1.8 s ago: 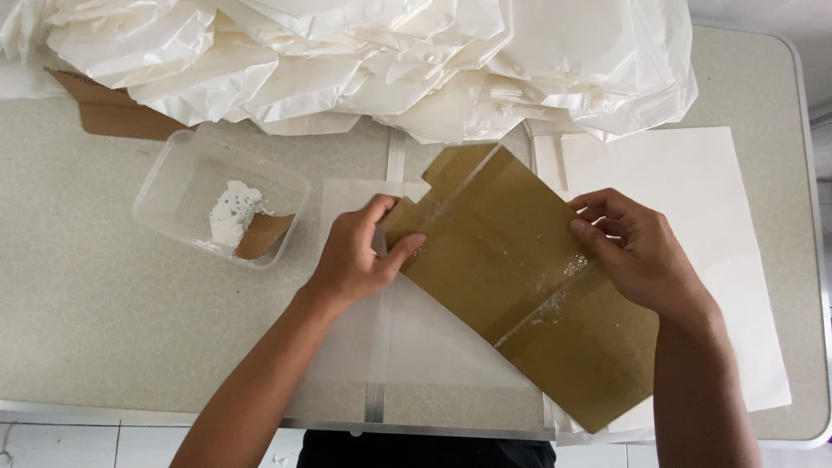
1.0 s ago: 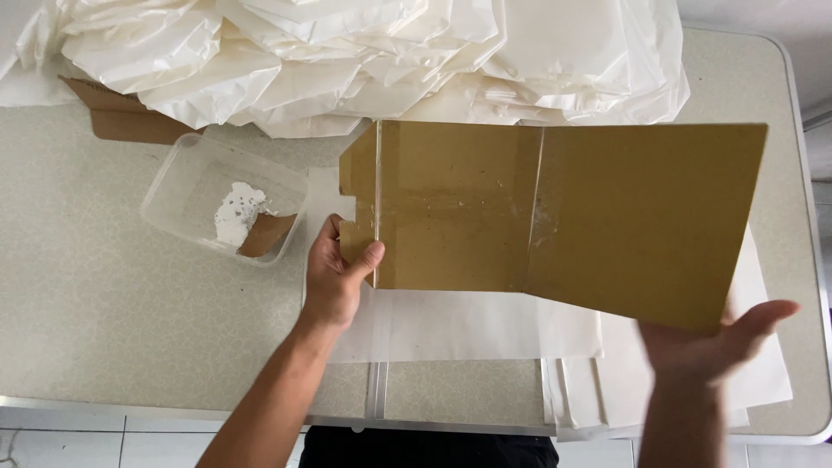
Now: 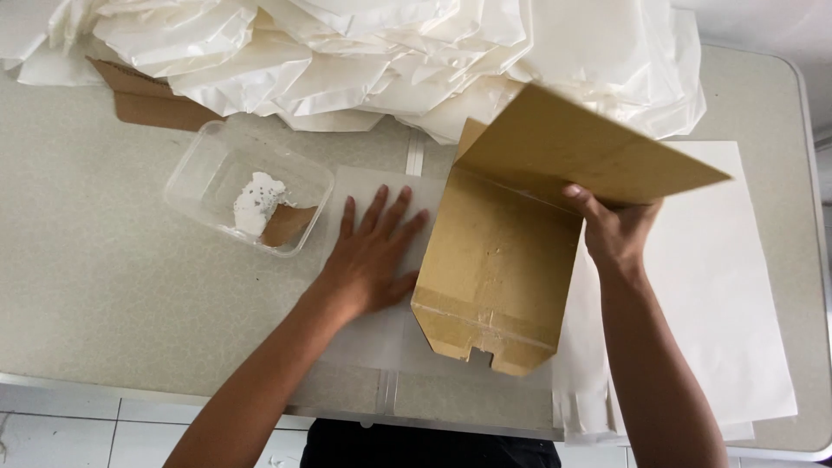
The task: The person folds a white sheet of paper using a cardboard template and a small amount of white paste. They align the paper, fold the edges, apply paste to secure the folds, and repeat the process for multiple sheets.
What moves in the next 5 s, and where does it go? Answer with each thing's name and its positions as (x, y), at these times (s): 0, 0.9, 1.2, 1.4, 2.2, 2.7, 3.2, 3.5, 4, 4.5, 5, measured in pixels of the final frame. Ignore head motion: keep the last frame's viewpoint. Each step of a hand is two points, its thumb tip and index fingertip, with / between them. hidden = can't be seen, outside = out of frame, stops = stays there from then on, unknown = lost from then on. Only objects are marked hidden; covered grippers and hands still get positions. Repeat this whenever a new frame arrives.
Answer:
tan hinged cardboard template: (526, 214) (486, 206) (483, 213) (479, 216) (480, 199) stops
thin white paper sheet: (406, 312) (456, 360) (456, 360) (456, 360) (560, 297) (496, 287) (494, 294) (463, 289) stops
small brown cardboard paste spreader: (287, 225) (287, 225) (287, 225) (287, 225) (287, 225) (287, 225) (287, 225) (287, 225) (287, 225) (266, 248) (276, 248)
left hand: (418, 276)/(425, 213) (426, 235)/(412, 188) (427, 241)/(412, 186) (428, 243)/(420, 185) (433, 238)/(438, 202) (438, 240)/(442, 205) (440, 242)/(441, 208) (467, 241)/(472, 222) (467, 244)/(465, 229) (469, 244)/(459, 234) (478, 241)/(463, 238)
right hand: (558, 177)/(606, 148) (513, 164)/(537, 149) (516, 170)/(533, 147) (524, 183)/(534, 152) (573, 230)/(594, 228) (503, 239)/(497, 213) (468, 265)/(469, 227) (470, 267)/(486, 213) (480, 249)/(482, 215) (286, 264)/(270, 245) (274, 265)/(261, 243)

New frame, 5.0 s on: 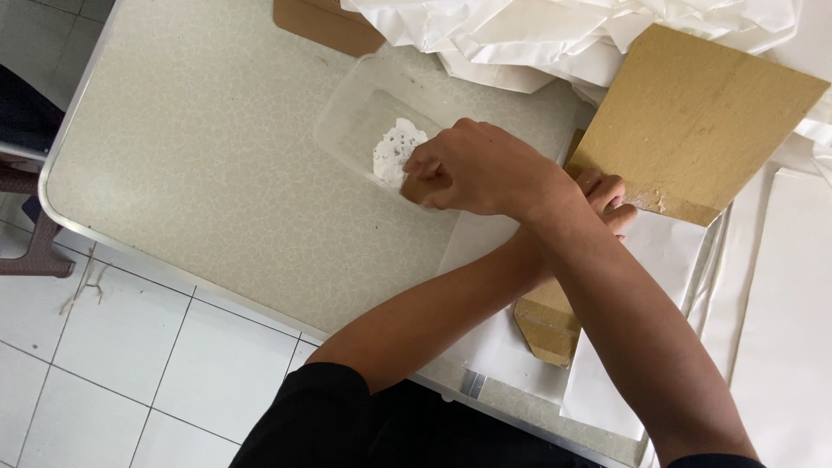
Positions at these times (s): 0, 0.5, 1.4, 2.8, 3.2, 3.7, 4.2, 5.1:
small brown cardboard paste spreader: (422, 185) (424, 121) (492, 130) (675, 215) (675, 216) (651, 234) (682, 219) (622, 192)
left hand: (627, 233)/(612, 226) (607, 231)/(609, 225) (609, 231)/(615, 202) (620, 243)/(629, 229) (630, 274)/(637, 220) (619, 286)/(643, 222) (624, 284)/(646, 219) (618, 282)/(640, 228)
right hand: (425, 203)/(414, 176) (431, 120)/(405, 118) (481, 142)/(476, 108) (684, 241)/(657, 234) (690, 234)/(663, 224) (662, 245)/(641, 260) (687, 236)/(658, 240) (671, 209)/(671, 205)

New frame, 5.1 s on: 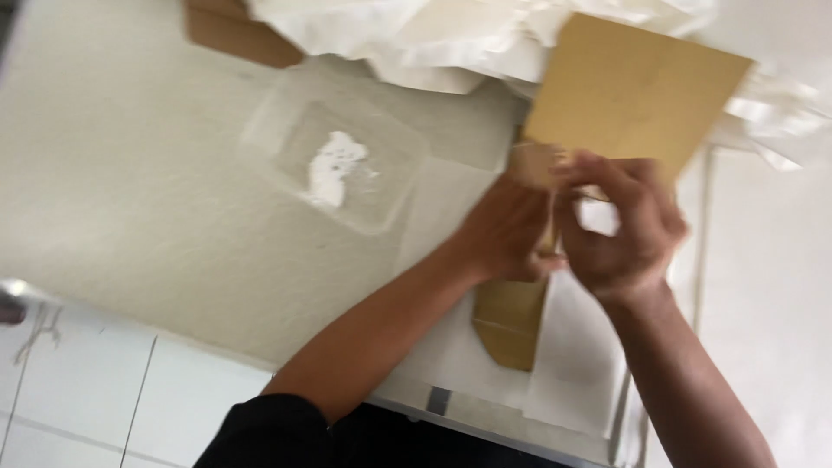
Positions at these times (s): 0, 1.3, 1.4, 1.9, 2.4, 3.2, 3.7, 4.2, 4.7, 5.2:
small brown cardboard paste spreader: (539, 165) (622, 188) (624, 199) (612, 211) (604, 231) (603, 239) (504, 182) (394, 118) (628, 240) (607, 243)
left hand: (551, 254)/(565, 200) (567, 260)/(571, 182) (569, 260)/(571, 185) (541, 215)/(578, 199) (561, 215)/(591, 201) (572, 218)/(608, 185) (558, 197)/(602, 184) (577, 248)/(584, 201) (582, 218)/(606, 191) (574, 225)/(604, 196)
right hand: (575, 175)/(568, 169) (608, 192)/(611, 187) (621, 208)/(611, 209) (605, 236)/(586, 236) (600, 261)/(582, 262) (607, 259)/(580, 262) (367, 127)/(343, 131) (386, 119)/(381, 82) (618, 264)/(604, 261) (597, 274)/(585, 278)

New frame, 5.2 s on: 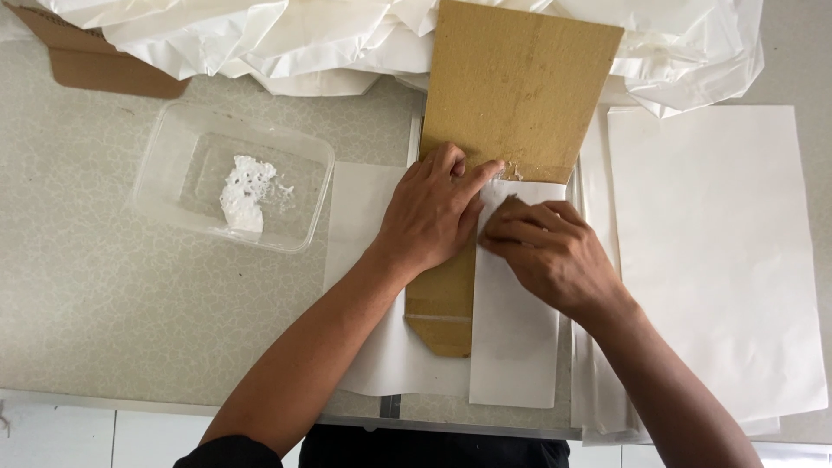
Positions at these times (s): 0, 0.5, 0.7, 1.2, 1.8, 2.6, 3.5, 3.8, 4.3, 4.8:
small brown cardboard paste spreader: (506, 213) (500, 233) (501, 258) (490, 285) (501, 236) (491, 293) (265, 166) (278, 134) (491, 230) (497, 302)
left hand: (479, 202)/(498, 170) (478, 204)/(497, 170) (479, 203)/(499, 168) (479, 202)/(498, 166) (479, 205)/(502, 170) (482, 204)/(505, 166) (486, 201)/(517, 161) (491, 189)/(520, 153) (487, 188)/(505, 152) (486, 198)/(511, 158)
right hand: (502, 245)/(494, 251) (500, 267)/(495, 274) (501, 283)/(497, 296) (494, 317)/(484, 328) (519, 267)/(493, 273) (493, 328)/(487, 336) (257, 164)/(222, 165) (232, 136)/(208, 110) (483, 257)/(473, 250) (509, 334)/(496, 345)

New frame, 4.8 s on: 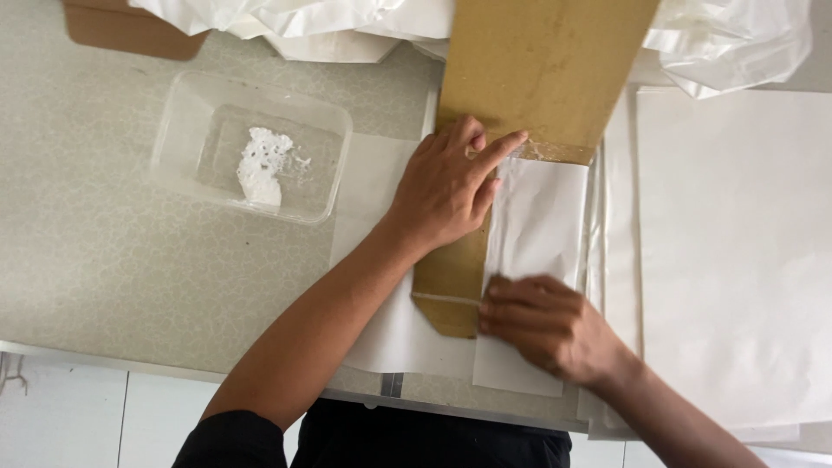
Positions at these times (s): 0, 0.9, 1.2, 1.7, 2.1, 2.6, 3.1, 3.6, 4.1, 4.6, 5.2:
tan hinged cardboard template: (520, 130) (520, 130) (520, 130) (520, 130) (520, 130) (520, 130) (520, 130) (527, 141) (523, 148) stops
thin white paper sheet: (511, 260) (511, 260) (511, 260) (511, 260) (511, 260) (511, 260) (511, 260) (516, 279) (523, 289) (514, 287) (507, 289)
small brown cardboard paste spreader: (497, 290) (486, 345) (500, 318) (479, 361) (525, 211) (391, 124) (334, 152) stops
left hand: (489, 182)/(516, 140) (490, 175)/(517, 133) (491, 173)/(520, 133) (490, 172)/(517, 133) (491, 172)/(522, 124) (493, 166)/(503, 140) (470, 146)/(468, 155) (428, 179)/(430, 144) (455, 162)/(464, 166) (507, 181)/(509, 180) (506, 181)/(513, 173)
right hand: (503, 320)/(489, 330) (475, 382)/(480, 383) (509, 350)/(498, 362) (474, 398)/(480, 412) (526, 247)/(507, 260) (415, 130)/(396, 108) (521, 110)/(546, 145) (602, 130)/(640, 91) (597, 130)/(633, 90) (593, 133)/(627, 95) (597, 134)/(632, 97)

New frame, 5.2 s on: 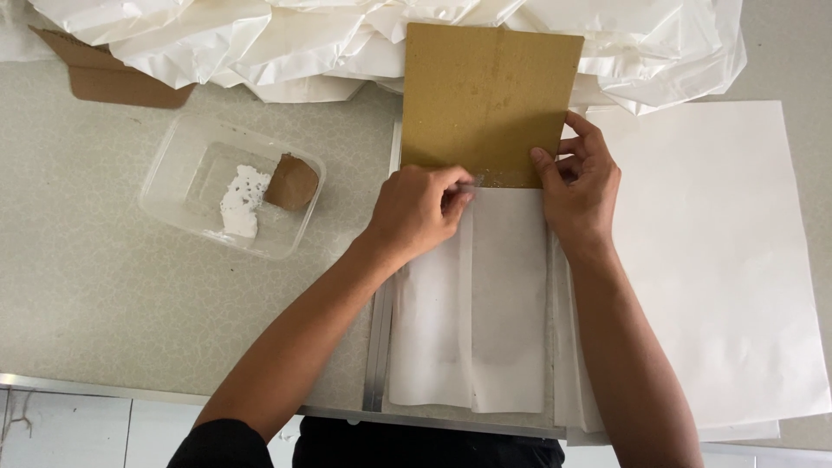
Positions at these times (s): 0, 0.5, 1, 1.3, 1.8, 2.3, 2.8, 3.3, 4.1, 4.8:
tan hinged cardboard template: (480, 169) (482, 171) (482, 171) (482, 174) (482, 172) (485, 172) (505, 185) (483, 156) (437, 186) (494, 267)
thin white paper sheet: (469, 299) (473, 300) (475, 291) (474, 291) (474, 291) (476, 292) (494, 313) (504, 275) (573, 256) (509, 148)
left hand: (460, 197)/(466, 190) (485, 268)/(497, 220) (488, 345)/(523, 272) (485, 408)/(525, 279) (476, 252)/(483, 207) (481, 237)/(489, 215) (436, 196)/(382, 142) (405, 176)/(390, 163) (400, 220)/(419, 179) (387, 175)/(414, 182)
right hand: (538, 150)/(566, 114) (542, 149)/(571, 114) (542, 151)/(574, 115) (546, 151)/(567, 115) (547, 148)/(569, 113) (550, 148)/(577, 115) (592, 144)/(613, 119) (566, 170)/(557, 171) (529, 63)/(553, 116) (391, 316)/(423, 276)

